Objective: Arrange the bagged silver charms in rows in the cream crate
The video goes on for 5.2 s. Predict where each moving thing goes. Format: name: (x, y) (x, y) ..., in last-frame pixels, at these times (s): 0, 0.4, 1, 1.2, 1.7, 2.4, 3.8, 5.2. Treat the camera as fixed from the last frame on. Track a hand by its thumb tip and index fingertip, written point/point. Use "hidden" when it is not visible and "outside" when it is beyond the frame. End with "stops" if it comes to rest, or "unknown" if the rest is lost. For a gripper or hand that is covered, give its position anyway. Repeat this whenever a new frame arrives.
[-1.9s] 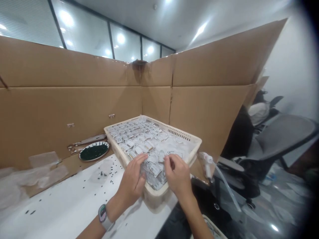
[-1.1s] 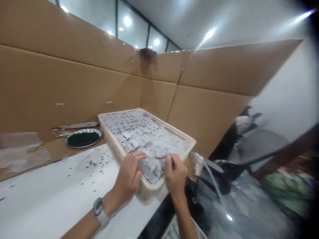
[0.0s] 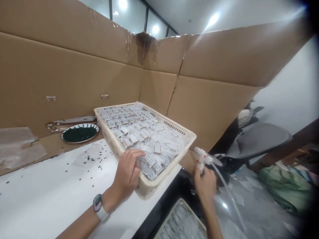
white hot glue gun: (204, 158) (241, 183) (114, 175) (60, 145) (22, 162) (12, 185) (22, 178) outside
left hand: (137, 162)/(145, 156) (136, 162)/(144, 156) (62, 221)/(70, 228) outside outside (58, 235)/(70, 228) outside outside
right hand: (198, 166)/(198, 169) (223, 202)/(226, 216) (102, 214)/(111, 214) (47, 182)/(65, 182) (31, 175)/(38, 176) (28, 185)/(34, 179) (39, 181)/(45, 171) (11, 206)/(25, 194)

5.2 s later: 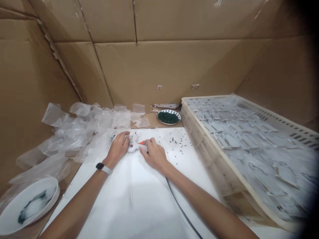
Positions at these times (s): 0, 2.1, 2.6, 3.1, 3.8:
left hand: (128, 136)/(130, 133) outside outside/(301, 227) outside/(300, 224) outside/(295, 221)

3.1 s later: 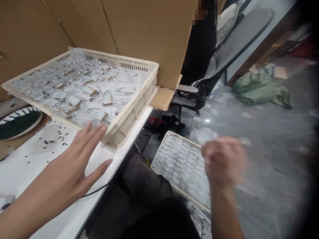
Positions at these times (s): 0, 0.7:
right hand: (202, 143)/(195, 136) (174, 151)/(176, 147)

